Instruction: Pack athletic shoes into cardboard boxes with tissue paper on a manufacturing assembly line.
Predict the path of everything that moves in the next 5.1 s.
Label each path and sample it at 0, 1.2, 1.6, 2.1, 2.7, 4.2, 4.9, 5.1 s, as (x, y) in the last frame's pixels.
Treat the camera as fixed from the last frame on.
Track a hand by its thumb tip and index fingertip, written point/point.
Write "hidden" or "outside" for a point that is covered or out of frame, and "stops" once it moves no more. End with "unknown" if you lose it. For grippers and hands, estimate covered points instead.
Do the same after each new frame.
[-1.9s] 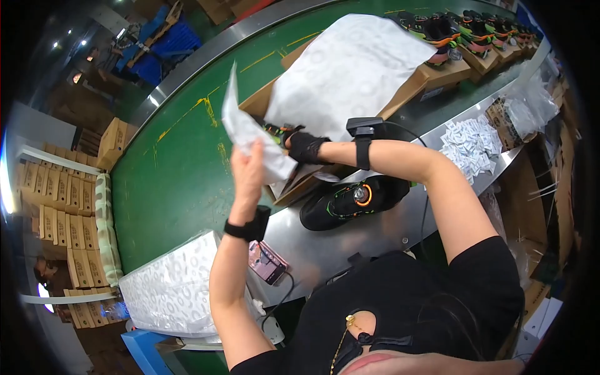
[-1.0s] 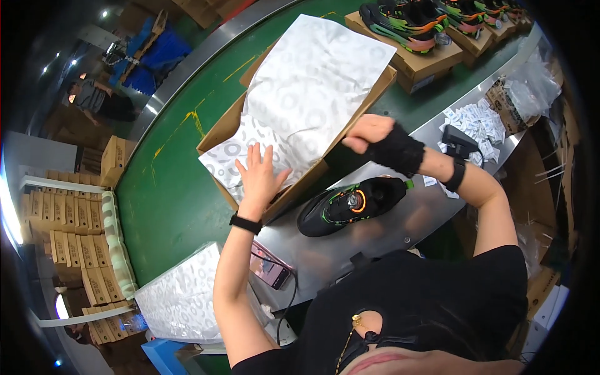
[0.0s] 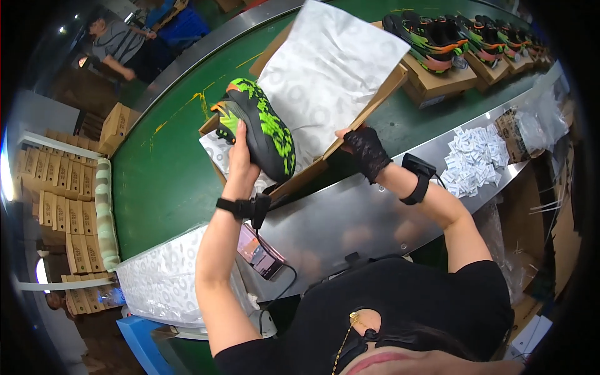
cardboard shoe box: (291, 159) (266, 139) (199, 163) hidden hidden hidden hidden hidden
cardboard shoe box: (437, 81) (437, 81) (437, 81) (422, 83) (333, 145) (321, 143) (332, 102) (325, 103)
black and green sneaker: (420, 47) (420, 47) (420, 47) (400, 50) (267, 114) (284, 110) (362, 241) (362, 241)
black and green sneaker: (439, 33) (439, 33) (439, 33) (429, 49) (324, 107) (315, 82) (356, 204) (356, 204)
left hand: (241, 122)/(256, 123) (227, 159)/(248, 148) (205, 217)/(194, 194) (191, 193)/(192, 176) (284, 168)/(262, 143) (299, 164)/(298, 165) (303, 111)/(299, 128) (299, 105)/(297, 124)
right hand: (339, 132)/(343, 122) (314, 123)/(289, 109) (431, 100)/(435, 97) (408, 83)/(406, 96) (321, 160)/(321, 139) (323, 111)/(308, 91) (374, 161)/(361, 130) (343, 146)/(339, 100)

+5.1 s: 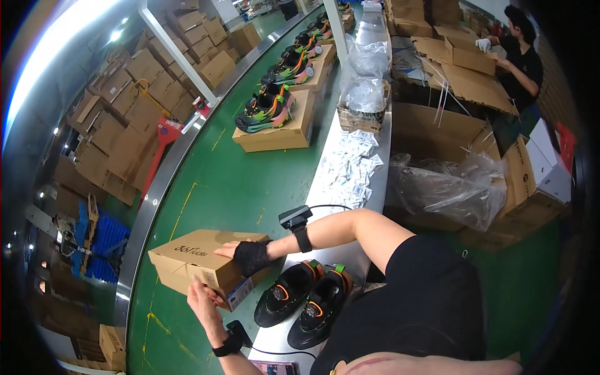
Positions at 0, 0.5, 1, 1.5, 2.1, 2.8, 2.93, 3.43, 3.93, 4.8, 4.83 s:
cardboard shoe box: (208, 264) (221, 269) (222, 290) (222, 290) (222, 290) (223, 285) (220, 291) (247, 294) stops
black and green sneaker: (288, 292) (288, 292) (288, 292) (288, 292) (288, 292) (288, 292) (288, 292) (288, 292) (288, 292) (191, 300) (195, 290)
white patterned tissue sheet: hidden hidden hidden hidden outside outside (182, 363) (196, 296) (225, 256) (208, 255) (205, 243)
left hand: (194, 280)/(206, 289) (231, 334)/(222, 325) (230, 363)/(225, 360) outside outside outside (159, 351)/(165, 350) (197, 293)/(171, 290) (212, 351)/(215, 355) (202, 355)/(204, 354) (199, 356)/(200, 354)
right hand: (244, 277)/(217, 252) (278, 214)/(283, 208) (301, 226)/(302, 226) (226, 290)/(221, 284) (279, 257)/(285, 255) (266, 308)/(252, 306) (266, 313)/(253, 314) (210, 207)/(210, 207) (278, 143)/(277, 142) (223, 309)/(227, 301) (215, 301)/(220, 291)

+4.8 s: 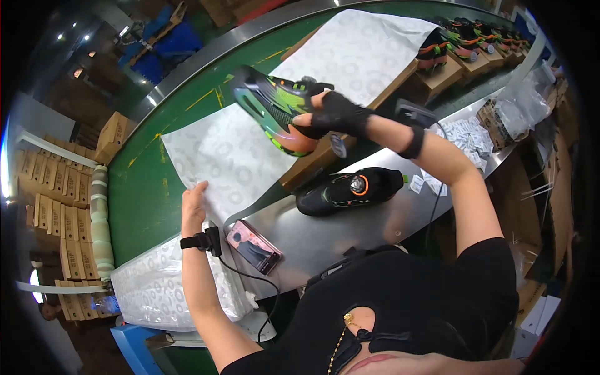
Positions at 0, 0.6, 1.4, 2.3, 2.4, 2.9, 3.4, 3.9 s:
cardboard shoe box: (309, 159) (309, 159) (309, 159) (263, 145) (250, 136) (282, 122) (224, 140) hidden
black and green sneaker: (351, 191) (351, 191) (336, 169) (269, 124) hidden hidden hidden hidden
black and green sneaker: (281, 111) (271, 173) hidden hidden hidden hidden hidden hidden
white patterned tissue sheet: (314, 84) (304, 100) (299, 102) (299, 102) (299, 102) hidden hidden hidden
cardboard shoe box: (438, 75) (438, 75) (438, 75) (438, 75) (438, 75) (438, 75) (438, 75) (413, 75)
black and green sneaker: (431, 54) (431, 54) (431, 54) (431, 54) (431, 54) (431, 54) (431, 54) (384, 58)
black and green sneaker: (439, 40) (439, 40) (439, 40) (439, 40) (439, 40) (439, 40) (439, 40) (410, 54)
left hand: (205, 182)/(206, 182) (287, 139)/(275, 128) (320, 191)/(305, 146) (215, 144)/(225, 144) (204, 155)/(215, 156) (244, 142)/(257, 142) (217, 145)/(236, 138) (270, 117)/(279, 112)
right hand: (302, 133)/(309, 130) (330, 190)/(329, 176) (377, 176)/(374, 165) (312, 125)/(309, 99) (310, 134)/(297, 116) (328, 133)/(314, 123) (398, 98)/(405, 81) (397, 91)/(399, 107)

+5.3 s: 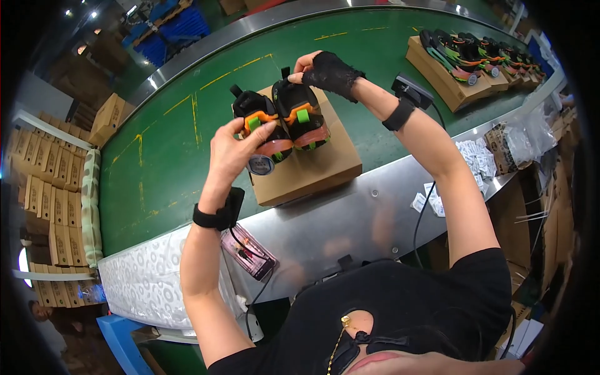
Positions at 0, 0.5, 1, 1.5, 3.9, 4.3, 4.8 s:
cardboard shoe box: (307, 159) (314, 141) (311, 121) (350, 102) (300, 149) stops
black and green sneaker: (261, 127) (293, 129) (346, 241) (363, 248) stops
black and green sneaker: (302, 112) (315, 95) (336, 200) (353, 209) stops
left hand: (269, 131)/(258, 126) (278, 166)/(279, 173) (277, 152)/(275, 159) (330, 96)/(329, 99) unknown
right hand: (292, 80)/(299, 79) (306, 116)/(308, 109) (385, 239)/(369, 224) (371, 143)/(371, 100) unknown

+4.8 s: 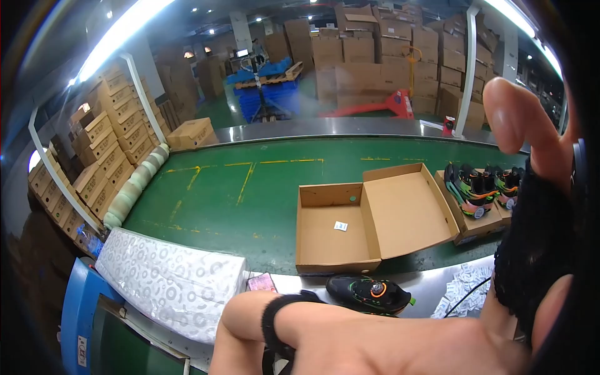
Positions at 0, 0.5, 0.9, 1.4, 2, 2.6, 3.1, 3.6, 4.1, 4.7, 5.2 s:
cardboard shoe box: (345, 223) (345, 223) (345, 223) (347, 223) (328, 249) stops
black and green sneaker: (363, 322) (363, 322) (363, 322) (363, 322) (363, 322) (363, 322) (363, 322) (361, 322) (333, 294) hidden hidden
white patterned tissue sheet: hidden hidden (182, 283) (180, 283) (207, 234) (333, 203) (355, 210) (346, 216) (337, 222) (334, 206) (337, 207)
left hand: outside/(441, 366) (343, 291)/(350, 288) (198, 289)/(187, 281) (192, 294)/(176, 287) (176, 210)/(183, 212) (306, 233)/(298, 219) (272, 223)/(272, 237) (275, 231)/(280, 236) (266, 242)/(268, 246) (289, 243)/(293, 240) (320, 245)/(321, 225)
right hand: (422, 96)/(443, 15) (421, 211)/(443, 159) (342, 261)/(336, 239) (370, 260)/(361, 254) (347, 265)/(337, 244) (423, 192)/(430, 188) (448, 243)/(448, 235) (386, 334)/(386, 318) (359, 303)/(362, 297) (291, 241)/(288, 235) (378, 233)/(380, 223)

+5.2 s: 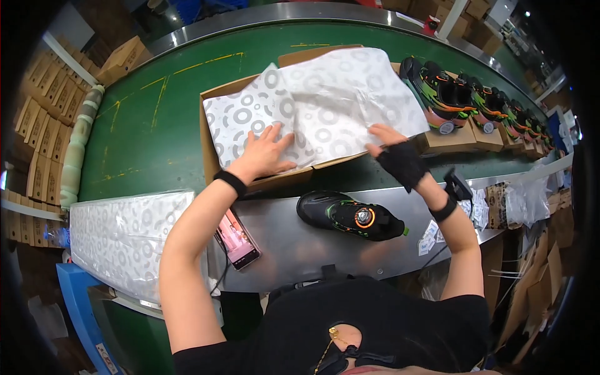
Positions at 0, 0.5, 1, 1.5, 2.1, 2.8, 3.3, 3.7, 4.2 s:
cardboard shoe box: (267, 136) (267, 136) (267, 136) (273, 134) (304, 126) (175, 166) (128, 326) stops
black and green sneaker: (352, 217) (350, 217) (268, 150) (267, 123) hidden hidden hidden hidden hidden
white patterned tissue sheet: (309, 108) (313, 121) (313, 121) (313, 121) hidden hidden hidden hidden hidden
cardboard shoe box: (445, 139) (445, 139) (445, 139) (445, 139) (445, 139) (445, 139) (417, 131) (362, 149) (339, 164)
black and green sneaker: (431, 97) (431, 97) (431, 97) (431, 97) (431, 97) (431, 97) (419, 98) (331, 114) (311, 114)
black and green sneaker: (455, 93) (455, 93) (455, 93) (455, 93) (455, 93) (455, 93) (444, 90) (376, 112) (352, 117)
left hand: (289, 163)/(286, 134) (331, 234)/(339, 183) (257, 157)/(259, 151) (278, 121)/(276, 131) (266, 139)/(270, 148) (128, 223)/(135, 206) (117, 259)/(129, 246) (282, 152)/(272, 133) (312, 138)/(299, 124)
right hand: (373, 149)/(375, 134) (387, 206)/(378, 217) (352, 152)/(339, 162) (345, 143)/(348, 128) (342, 162)/(325, 148) (406, 148)/(409, 133) (423, 138)/(416, 147) (348, 178)/(344, 183) (356, 104)/(359, 93)

